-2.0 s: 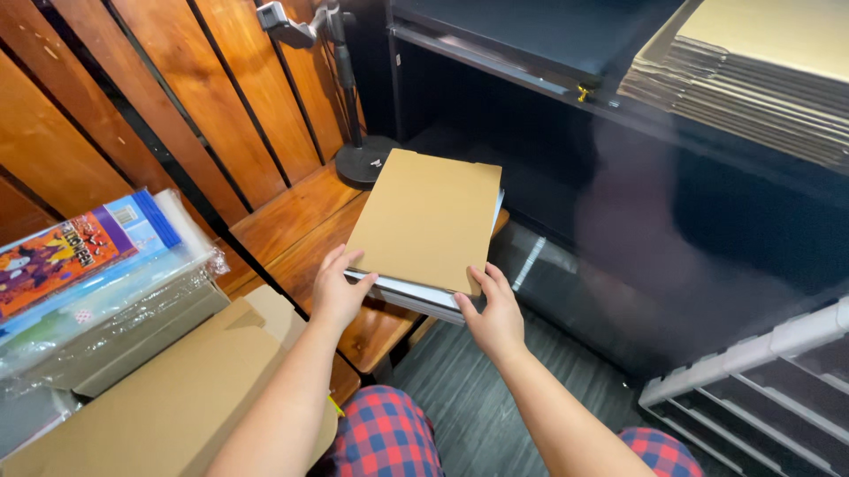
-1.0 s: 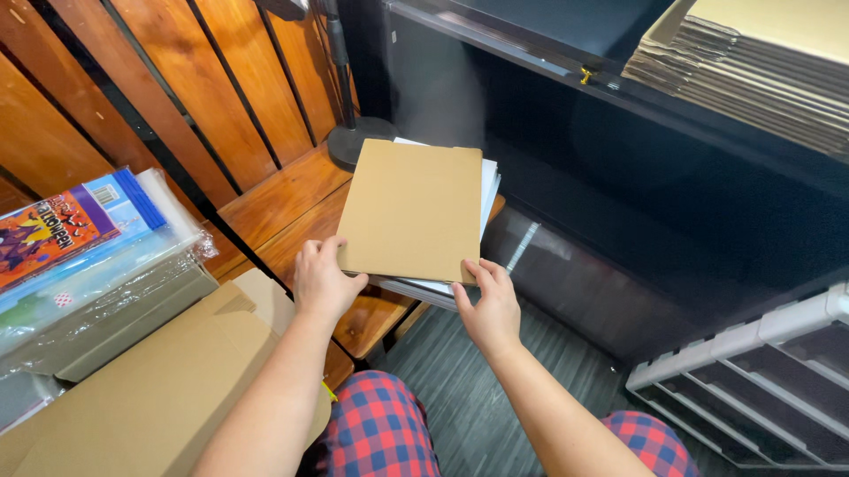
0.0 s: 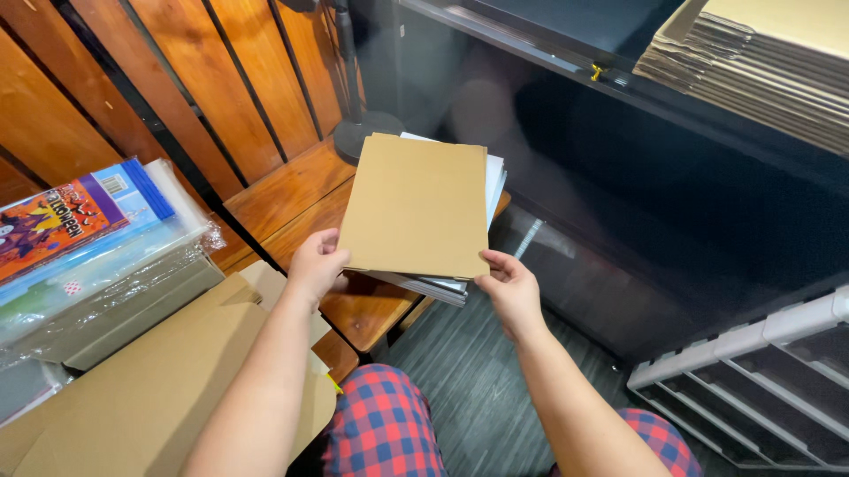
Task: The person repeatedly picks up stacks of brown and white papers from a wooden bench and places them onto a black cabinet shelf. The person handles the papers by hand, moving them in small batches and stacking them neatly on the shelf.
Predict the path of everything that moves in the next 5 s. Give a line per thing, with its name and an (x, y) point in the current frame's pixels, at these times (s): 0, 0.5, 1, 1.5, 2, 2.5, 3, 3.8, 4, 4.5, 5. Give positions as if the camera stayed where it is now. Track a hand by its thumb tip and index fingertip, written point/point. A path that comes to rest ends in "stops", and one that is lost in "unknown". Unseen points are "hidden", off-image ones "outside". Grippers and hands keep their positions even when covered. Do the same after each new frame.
flat brown cardboard sheet: (418, 205) (417, 208) (416, 208) (420, 204) (470, 111) outside outside outside outside outside outside
left hand: (353, 260)/(340, 235) (352, 248)/(337, 235) (356, 251)/(341, 236) (362, 244)/(343, 230) (422, 204)/(352, 144) (670, 65)/outside (756, 33)/outside (703, 19)/outside (710, 18)/outside (728, 10)/outside (728, 5)/outside
right hand: (474, 279)/(484, 252) (479, 268)/(491, 250) (481, 268)/(492, 249) (490, 258)/(500, 238) (576, 197)/(582, 162) outside outside outside outside outside outside

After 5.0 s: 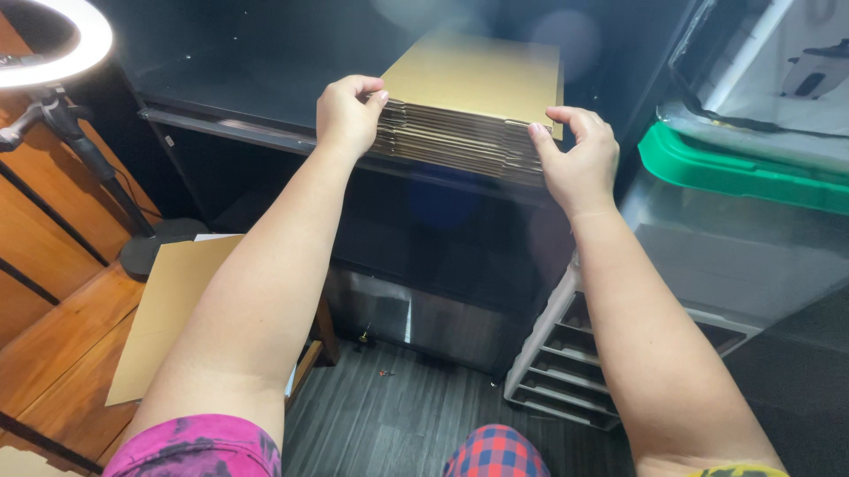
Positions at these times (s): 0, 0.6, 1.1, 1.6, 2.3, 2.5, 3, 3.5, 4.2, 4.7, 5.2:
left hand: (382, 93)/(383, 86) (383, 95)/(386, 88) (349, 118)/(344, 110) (358, 387)/(353, 380) (342, 404)/(345, 392) (358, 431)/(362, 385) (314, 398)/(330, 384) (345, 410)/(349, 398) (334, 415)/(346, 405) (328, 427)/(342, 413) (324, 432)/(338, 421)
right hand: (535, 127)/(548, 115) (535, 129)/(552, 114) (541, 155)/(559, 139) (317, 397)/(315, 383) (318, 461)/(298, 427) (311, 451)/(338, 438) (300, 449)/(302, 437) (289, 458)/(305, 431) (295, 456)/(314, 448) (290, 461)/(305, 447) (290, 466)/(301, 450)

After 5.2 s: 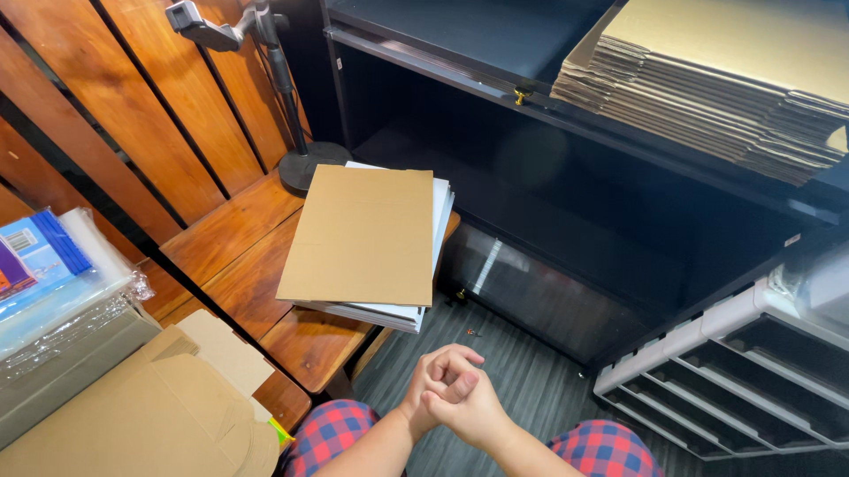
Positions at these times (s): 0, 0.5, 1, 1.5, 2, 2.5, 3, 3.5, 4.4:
left hand: (475, 377)/(479, 369) (475, 376)/(479, 368) (475, 377)/(478, 370) (477, 376)/(480, 371) (478, 376)/(480, 372) (477, 373)/(480, 374) (441, 331)/(450, 327) (299, 260)/(291, 249) (297, 284)/(284, 273)
right hand: (430, 396)/(440, 385) (430, 397)/(453, 390) (430, 397)/(447, 389) (432, 397)/(453, 389) (433, 398)/(454, 389) (432, 397)/(454, 389) (420, 381)/(440, 365) (423, 299)/(439, 283) (419, 294)/(433, 278)

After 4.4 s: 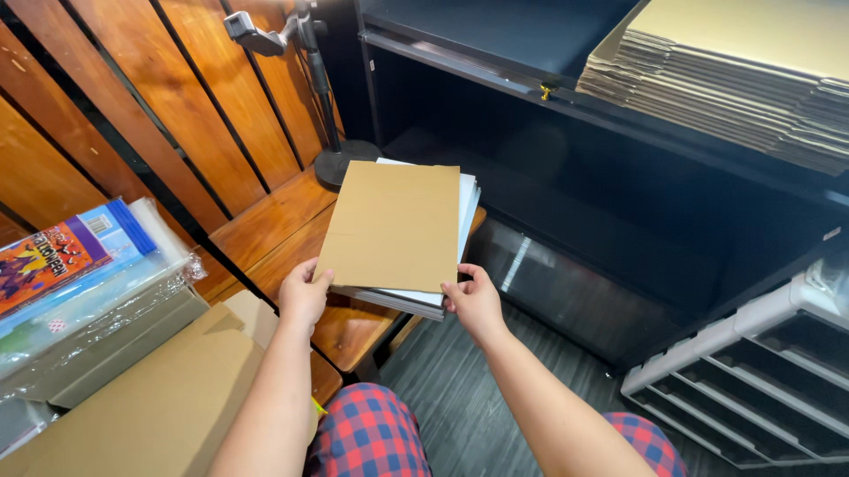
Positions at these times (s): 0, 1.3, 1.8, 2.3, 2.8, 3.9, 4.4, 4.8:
flat brown cardboard sheet: (394, 225) (413, 149) (657, 6) outside (777, 12) (789, 5) (794, 5) (784, 20)
left hand: (332, 272)/(320, 261) (346, 246)/(306, 199) (527, 89)/(502, 53) (646, 27)/outside (631, 37)/(614, 13) (630, 30)/(630, 15) (633, 29)/(635, 15) (553, 76)/(547, 64)
right hand: (445, 283)/(459, 269) (516, 216)/(510, 188) (760, 105)/(769, 80) outside outside outside outside outside

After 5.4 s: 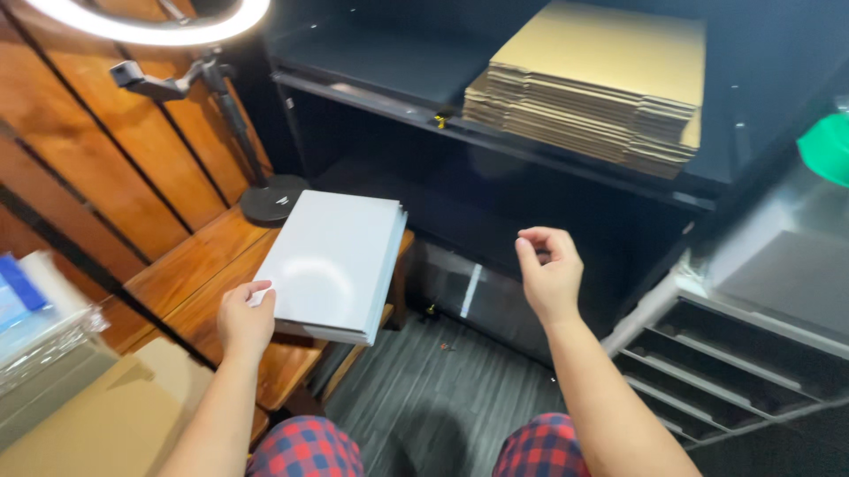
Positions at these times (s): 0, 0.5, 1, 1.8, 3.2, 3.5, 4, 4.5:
glossy white paper sheet: (329, 258) (329, 258) (329, 258) (329, 258) (297, 262) (294, 258) (299, 254) (307, 259)
left hand: (274, 293)/(268, 286) (269, 317)/(245, 298) (275, 321)/(238, 300) (273, 320)/(240, 300) (259, 321)/(244, 298) (258, 321)/(243, 300) (341, 318)/(337, 298) (353, 325)/(350, 302)
right hand: (522, 241)/(523, 234) (402, 304)/(399, 297) (355, 333)/(363, 302) (352, 331)/(371, 300) (378, 318)/(366, 291) (379, 307)/(375, 282) (380, 304)/(385, 283) (385, 310)/(387, 291)

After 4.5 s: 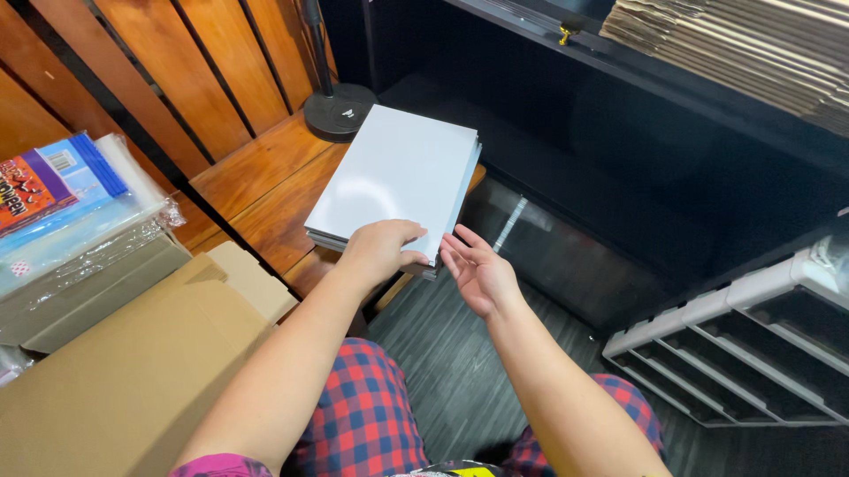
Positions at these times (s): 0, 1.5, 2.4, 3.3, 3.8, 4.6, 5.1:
glossy white paper sheet: (398, 180) (396, 170) (398, 177) (412, 191) (409, 189) (410, 188) (411, 157)
left hand: (425, 258)/(422, 233) (365, 212)/(379, 247) (328, 209)/(318, 199) (372, 259)/(354, 256) (374, 258)/(368, 252) (375, 247)/(352, 234) (358, 217)/(335, 190)
right hand: (458, 247)/(459, 226) (425, 227)/(432, 217) (447, 236)/(462, 215) (490, 224)/(489, 221) (482, 234)/(483, 229) (483, 226)/(481, 214) (496, 209)/(493, 184)

